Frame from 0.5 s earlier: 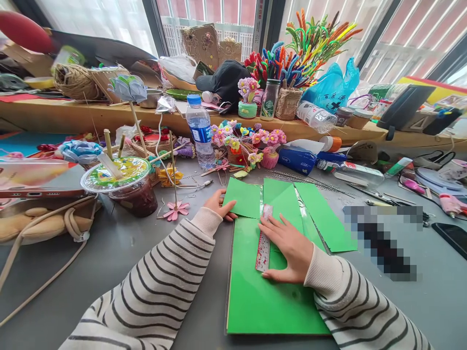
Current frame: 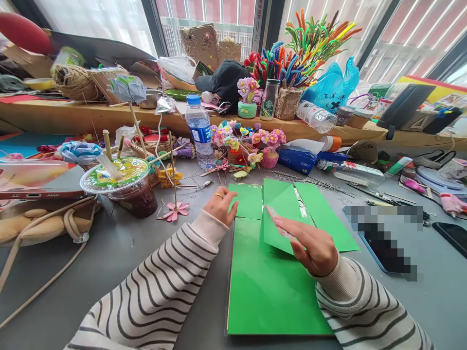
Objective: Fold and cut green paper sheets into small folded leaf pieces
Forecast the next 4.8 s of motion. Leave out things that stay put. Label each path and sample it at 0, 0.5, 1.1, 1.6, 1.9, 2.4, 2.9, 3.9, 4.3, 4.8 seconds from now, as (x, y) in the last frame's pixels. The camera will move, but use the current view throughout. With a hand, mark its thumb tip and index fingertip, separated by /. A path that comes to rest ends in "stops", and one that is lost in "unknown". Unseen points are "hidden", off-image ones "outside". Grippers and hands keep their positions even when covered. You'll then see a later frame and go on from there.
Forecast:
green paper square with creases: (281, 231) (279, 226) (270, 219) (273, 220) (271, 219) (276, 217) (274, 213) (261, 212) (277, 242) (273, 238)
small pink patterned ruler: (278, 222) (291, 210) (302, 201) (297, 201) stops
left hand: (238, 203)/(237, 195) (269, 238)/(262, 217) (248, 218)/(246, 214) (255, 217)/(249, 217) (256, 218)/(248, 221) (263, 218)/(254, 223) (264, 217)/(261, 215) (262, 212)/(268, 218) (276, 235)/(273, 254) (271, 229)/(265, 232)
right hand: (291, 243)/(278, 224) (301, 229)/(292, 216) (308, 204)/(303, 203) (286, 219)/(297, 228) (294, 213)/(300, 226) (295, 221)/(279, 208) (283, 217)/(288, 204) (288, 240)/(270, 219) (276, 227)/(279, 228) (275, 225)/(283, 230)

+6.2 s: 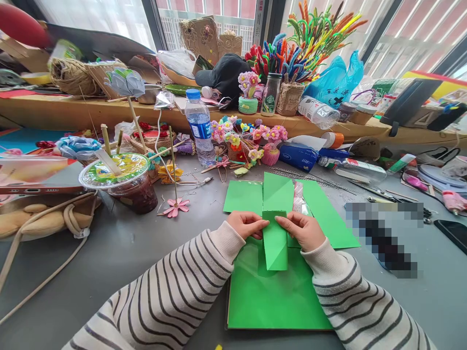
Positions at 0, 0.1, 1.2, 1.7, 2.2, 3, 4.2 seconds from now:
green paper square with creases: (275, 240) (276, 240) (271, 224) (272, 224) (272, 227) (276, 242) (276, 234)
left hand: (272, 223)/(266, 228) (272, 223)/(267, 227) (268, 217)/(261, 225) (269, 216)/(261, 225) (266, 212)/(259, 220) (271, 221)/(263, 228) (264, 213)/(261, 216)

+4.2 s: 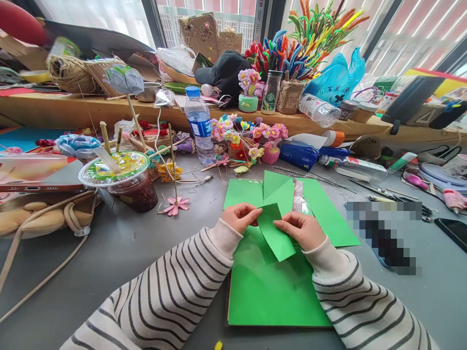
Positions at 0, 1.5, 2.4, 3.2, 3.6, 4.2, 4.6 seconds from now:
left hand: (264, 211)/(261, 214) (264, 214)/(260, 215) (274, 222)/(270, 223) (273, 219)/(269, 220) (270, 216)/(263, 219) (265, 208)/(265, 211) (267, 213)/(263, 214)
right hand: (275, 223)/(281, 229) (283, 218)/(285, 221) (285, 215)/(287, 221) (282, 217)/(285, 225) stops

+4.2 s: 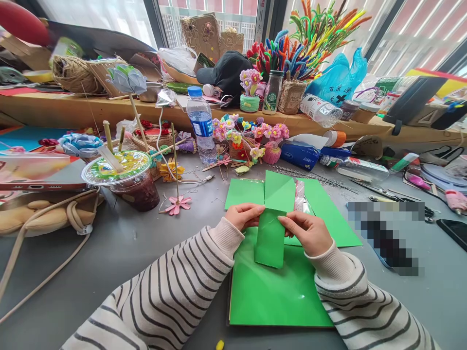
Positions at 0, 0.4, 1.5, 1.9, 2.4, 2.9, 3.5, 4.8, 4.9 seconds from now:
green paper square with creases: (271, 238) (270, 237) (273, 239) (276, 235) (289, 226) (295, 222) (267, 250) (274, 240) (269, 247)
left hand: (267, 208)/(266, 211) (268, 213)/(264, 213) (274, 224)/(269, 229) (272, 223)/(267, 227) (273, 222)/(266, 225) (272, 220)/(267, 225) (276, 225)/(274, 228) (272, 217)/(272, 220) (275, 223)/(273, 229)
right hand: (281, 220)/(283, 227) (281, 219)/(284, 228) (286, 214)/(285, 215) (290, 210)/(290, 212) (303, 205)/(302, 205) (309, 203)/(310, 202) (279, 221)/(277, 222) (288, 214)/(286, 215) (281, 220)/(279, 220)

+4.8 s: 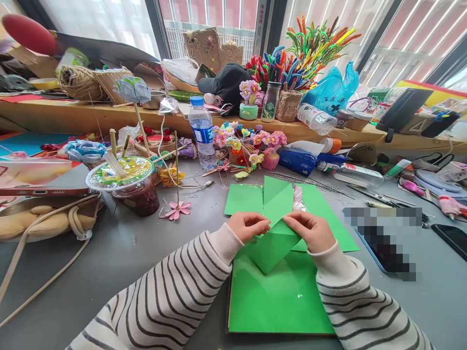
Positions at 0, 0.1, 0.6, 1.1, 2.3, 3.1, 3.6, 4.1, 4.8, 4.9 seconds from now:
green paper square with creases: (273, 245) (268, 252) (279, 238) (295, 225) (271, 238) (272, 237) (261, 256) (257, 255) stops
left hand: (271, 222)/(271, 225) (274, 228)/(272, 234) (272, 230)/(267, 235) (268, 225)/(267, 230) (273, 225)/(264, 231) (271, 221)/(268, 227) (270, 240)/(266, 243) (267, 241)/(261, 244) stops
right hand: (287, 219)/(285, 220) (280, 225)/(278, 225) (291, 215)/(290, 215) (312, 205)/(312, 205) (281, 220)/(284, 225) (282, 220)/(284, 225) (274, 235)/(272, 237) (276, 237)/(274, 240) (271, 241)/(269, 245) (276, 239)/(274, 243)

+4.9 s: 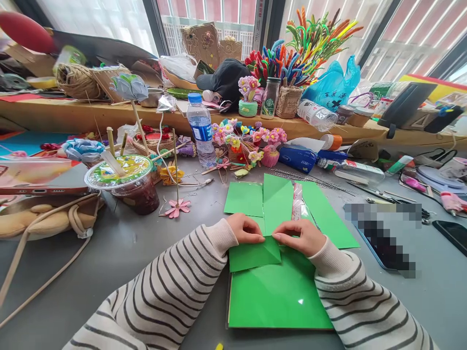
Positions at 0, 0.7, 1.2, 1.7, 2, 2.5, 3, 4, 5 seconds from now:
green paper square with creases: (255, 254) (269, 236) (264, 211) (269, 215) (271, 218) (268, 211) (264, 212) (271, 218) (271, 245)
left hand: (265, 241)/(260, 243) (259, 225)/(257, 228) (268, 220)/(261, 223) (269, 223)/(260, 229) (270, 226)/(262, 234) (265, 217)/(259, 222) (261, 211)/(256, 218) (268, 219)/(260, 225) (268, 222)/(264, 219)
right hand: (275, 237)/(274, 240) (283, 226)/(283, 230) (279, 217)/(280, 217) (274, 221)/(282, 231) (273, 222)/(285, 233) (274, 222)/(280, 230) (276, 220)/(286, 225) (280, 217)/(273, 211) (276, 219)/(274, 221)

